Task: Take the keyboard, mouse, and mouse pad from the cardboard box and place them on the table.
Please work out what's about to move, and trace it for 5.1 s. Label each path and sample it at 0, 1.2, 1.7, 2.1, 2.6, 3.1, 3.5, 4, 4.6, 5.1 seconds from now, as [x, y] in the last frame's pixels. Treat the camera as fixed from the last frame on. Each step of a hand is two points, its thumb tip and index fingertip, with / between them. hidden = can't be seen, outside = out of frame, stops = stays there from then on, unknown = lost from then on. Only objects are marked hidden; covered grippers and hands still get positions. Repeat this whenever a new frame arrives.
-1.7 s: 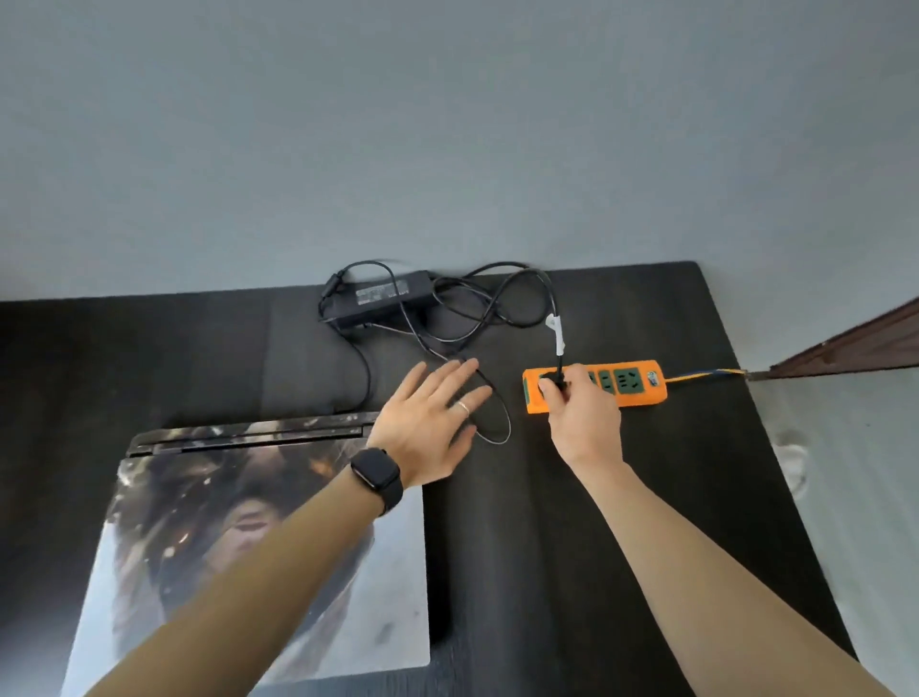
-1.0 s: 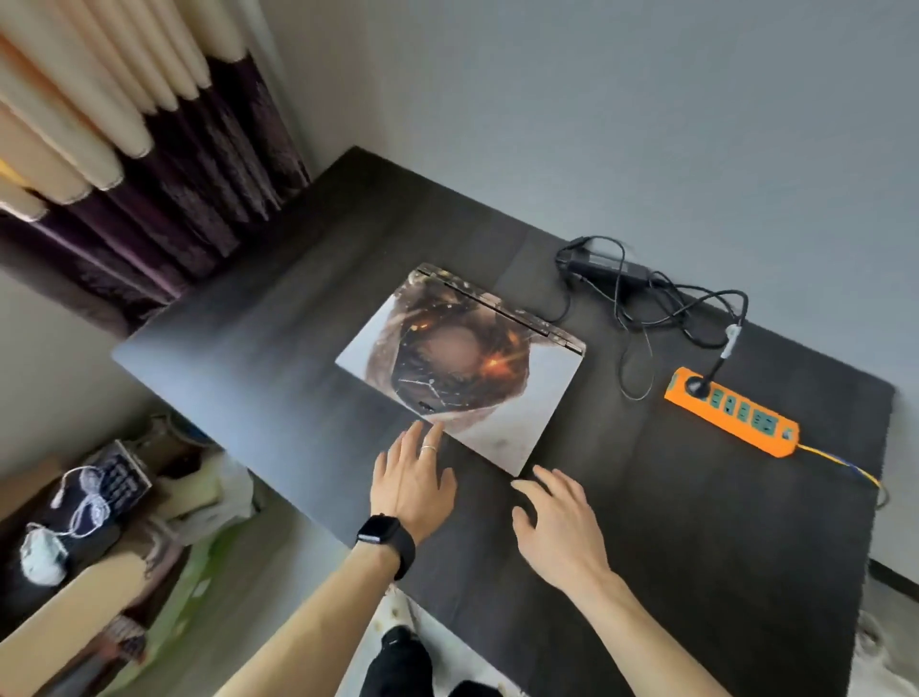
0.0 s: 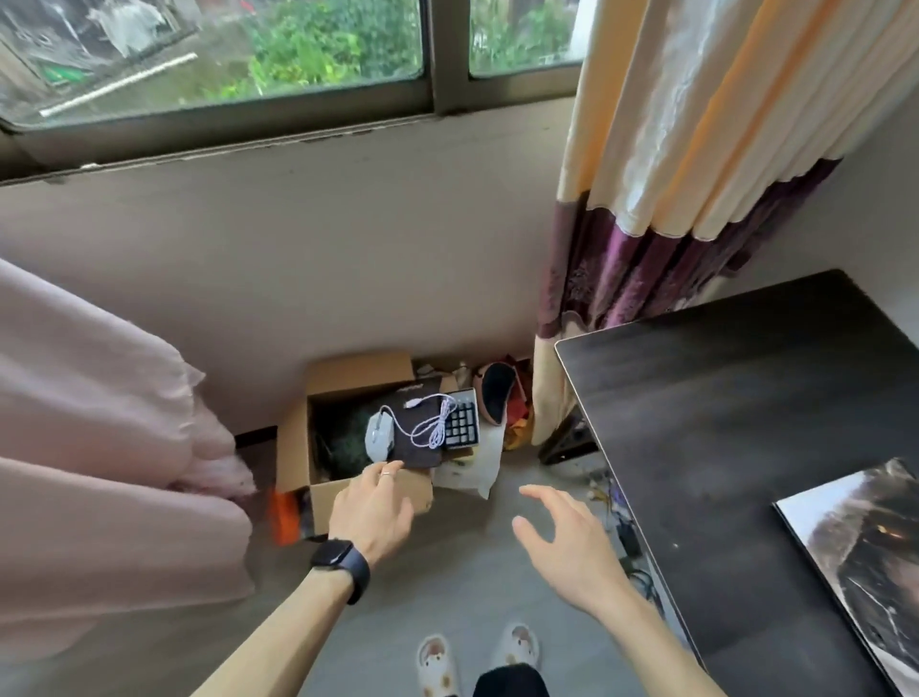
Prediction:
black wired keyboard: [457, 421] [455, 417] [459, 430] [461, 435] [458, 437] [453, 445] [445, 446] [447, 459] [430, 455] [486, 441]
white wired mouse: [379, 435] [378, 431] [376, 428] [393, 434] [396, 427] [398, 430] [390, 431] [384, 439] [349, 398] [410, 356]
black mouse pad with green pattern: [385, 431] [385, 431] [385, 431] [385, 431] [385, 434] [383, 433] [384, 433] [384, 440] [373, 397] [440, 359]
left hand: [408, 502]/[398, 463] [385, 440]/[372, 412] [403, 416]/[378, 410] [402, 420]/[381, 403] [437, 417]/[391, 401] [424, 436]/[392, 404] [416, 435]/[386, 409] [397, 447]/[380, 429] [358, 403]/[360, 395] [415, 367]/[419, 357]
right hand: [520, 514]/[519, 484] [427, 407]/[466, 391] [440, 389]/[469, 400] [437, 407]/[469, 405] [441, 431]/[465, 409] [448, 428]/[464, 420] [441, 424]/[457, 424] [438, 436]/[450, 436] [448, 429]/[459, 423] [512, 420]/[526, 409]

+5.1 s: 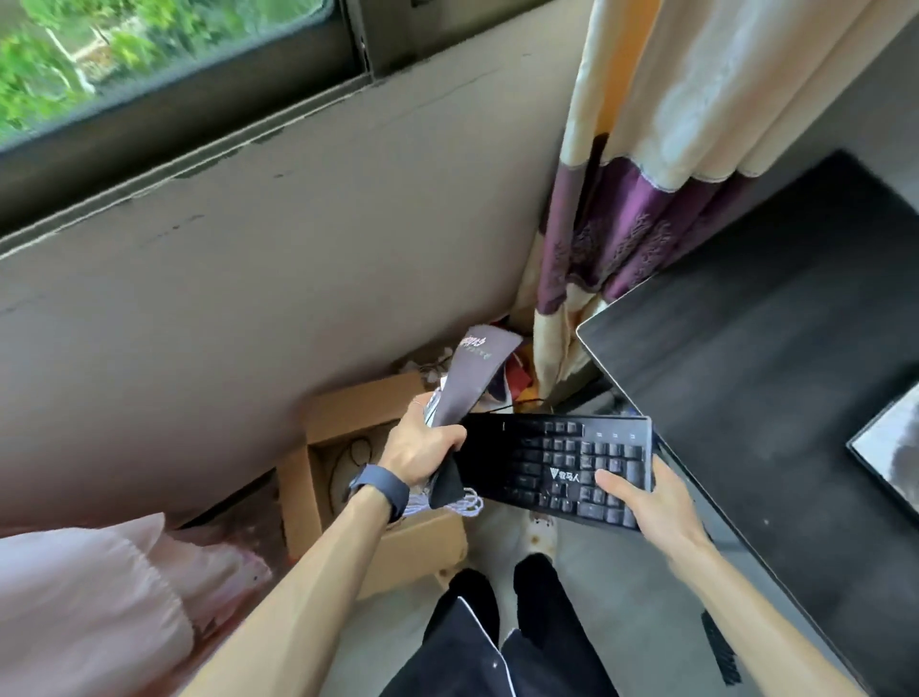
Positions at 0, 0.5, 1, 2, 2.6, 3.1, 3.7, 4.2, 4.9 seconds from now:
black wired keyboard: [538, 464] [738, 489] [906, 603] [747, 508] stops
white wired mouse: [434, 410] [652, 319] [865, 484] outside outside outside outside outside outside
black mouse pad with green pattern: [462, 391] [720, 302] outside outside outside outside outside outside outside
left hand: [458, 440]/[448, 412] [707, 383]/[688, 310] outside/[894, 494] outside outside outside outside outside outside
right hand: [598, 473]/[609, 453] outside outside outside outside outside outside outside outside

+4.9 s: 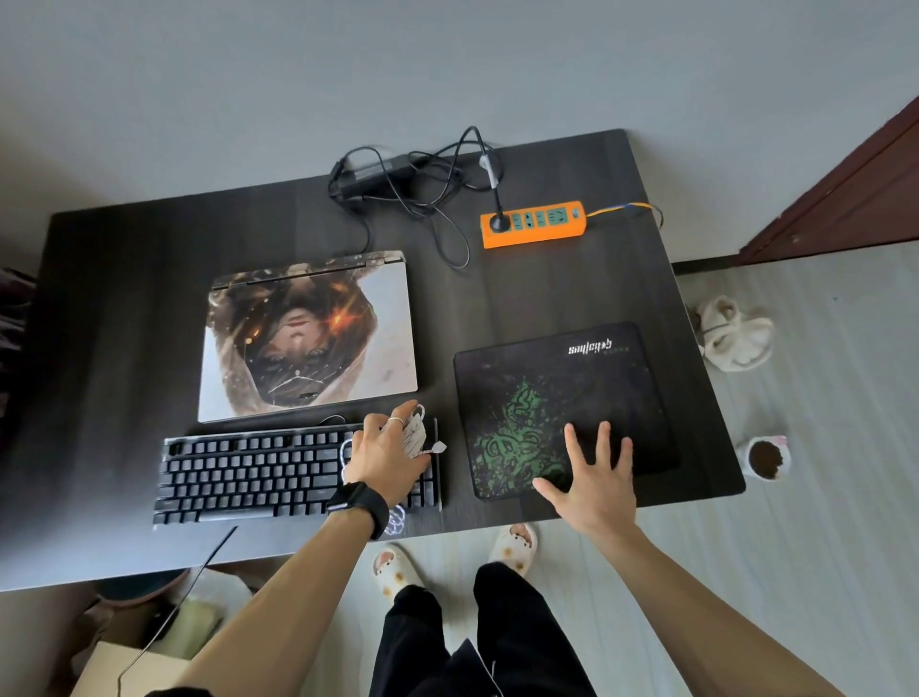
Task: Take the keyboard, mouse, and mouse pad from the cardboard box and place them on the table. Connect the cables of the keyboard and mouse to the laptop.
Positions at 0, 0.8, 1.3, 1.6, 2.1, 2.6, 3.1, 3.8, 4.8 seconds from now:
white wired mouse: [411, 435] [407, 427] [539, 388] [569, 394] [581, 410] [569, 413] stops
left hand: [427, 452]/[412, 400] [433, 444]/[406, 399] [562, 410]/[540, 354] [580, 412]/[583, 362] [577, 442]/[591, 381] [327, 484]/[308, 437] [189, 573]/[185, 561] [141, 546]/[138, 550] [79, 418]/[74, 424]
right hand: [536, 478]/[574, 425] [653, 439]/[670, 442] [655, 456]/[689, 448] [673, 458]/[679, 456] [673, 451]/[696, 437] [447, 457]/[463, 425] [234, 533]/[242, 438] [226, 521]/[196, 436] [257, 542]/[208, 464]

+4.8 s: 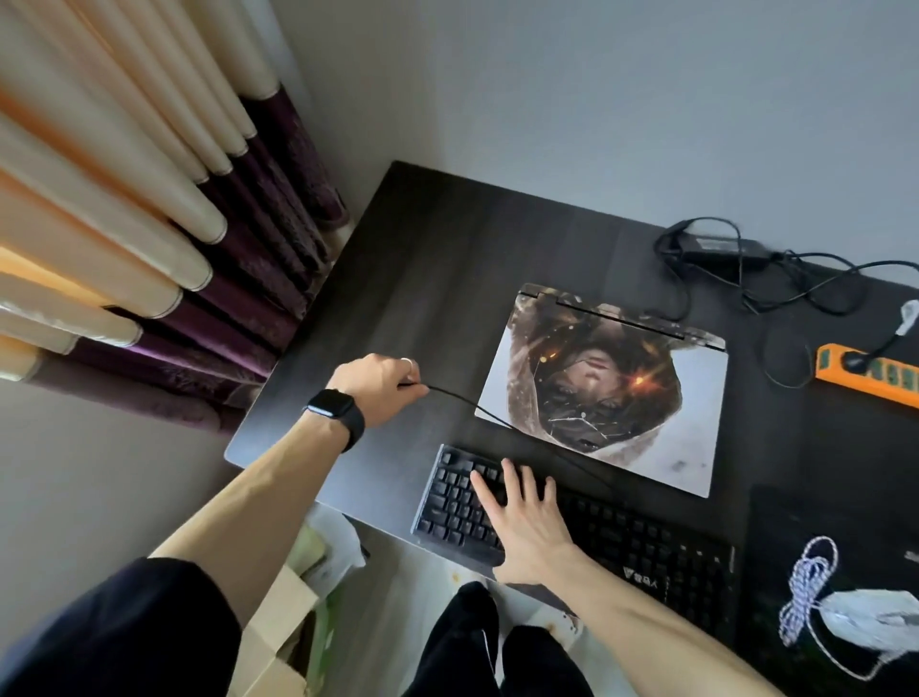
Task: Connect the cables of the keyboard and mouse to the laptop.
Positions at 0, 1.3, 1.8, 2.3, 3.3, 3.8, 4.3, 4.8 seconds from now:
left hand: [425, 383]/[411, 383] [556, 472]/[532, 489] [490, 402]/[466, 427] [542, 319]/[501, 353] [379, 228]/[370, 252] [440, 288]/[452, 288] [421, 281]/[439, 296] [349, 268]/[366, 281]
right hand: [496, 569]/[479, 468] [549, 477]/[536, 448] [698, 438]/[685, 429] [603, 338]/[587, 355] [583, 325]/[589, 362] [530, 435]/[539, 447] [661, 451]/[673, 467] [523, 403]/[500, 399]

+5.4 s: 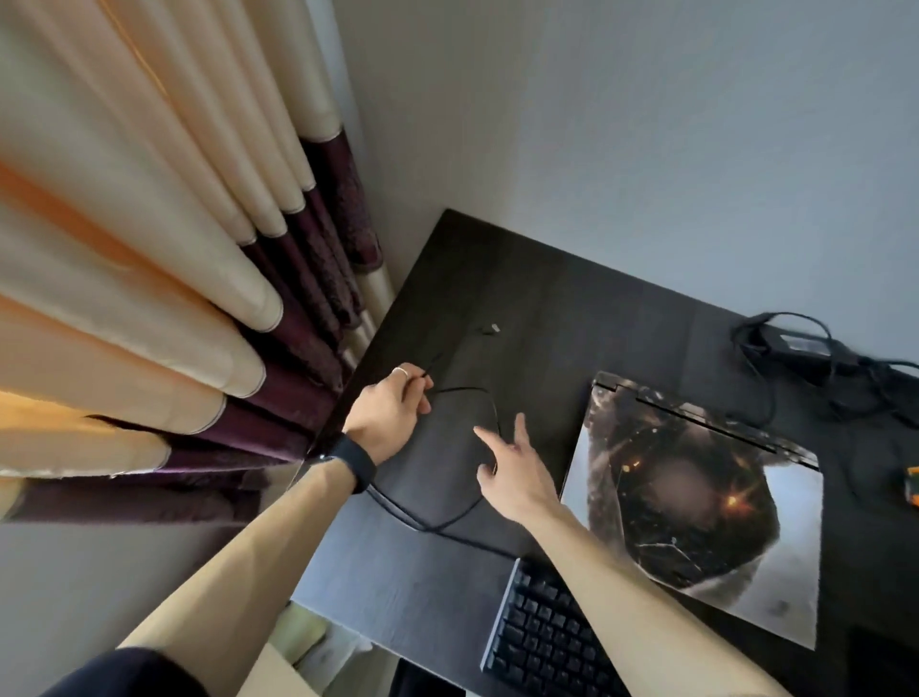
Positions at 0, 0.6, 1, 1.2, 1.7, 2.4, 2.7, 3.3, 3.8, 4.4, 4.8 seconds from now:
left hand: [418, 377]/[428, 385] [465, 418]/[486, 395] [517, 426]/[525, 416] [536, 436]/[536, 425] [547, 446]/[552, 436] [547, 452]/[555, 435] [549, 448]/[553, 440] [551, 449]/[557, 441] [512, 442]/[518, 417] [460, 395]/[460, 394] [576, 489]/[591, 456]
right hand: [484, 467]/[477, 423] [512, 410]/[508, 414] [554, 431]/[550, 426] [602, 427]/[608, 416] [605, 425]/[622, 405] [607, 426]/[623, 408] [606, 428]/[624, 407] [607, 429]/[624, 407] [606, 428]/[623, 407] [596, 428]/[616, 407] [625, 533]/[628, 508]

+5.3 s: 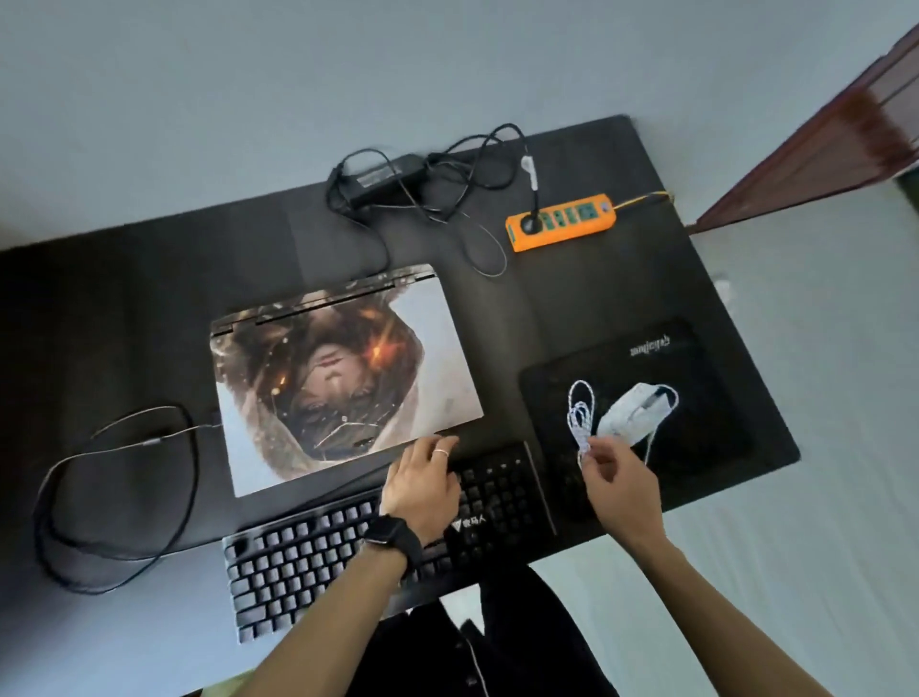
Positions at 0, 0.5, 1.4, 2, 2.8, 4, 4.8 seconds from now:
white wired mouse: [633, 415] [636, 417] [630, 406] [642, 406] [663, 412] stops
left hand: [451, 476]/[453, 438] [593, 465]/[565, 453] [574, 432]/[559, 416] [485, 371]/[494, 370] [552, 409]/[549, 427] [457, 364]/[426, 336] [453, 365]/[422, 339]
right hand: [587, 462]/[587, 448] [648, 417]/[662, 426] [615, 406]/[667, 415] [630, 421]/[666, 408] [560, 401]/[550, 417] [511, 339]/[509, 337] [507, 357]/[503, 355]

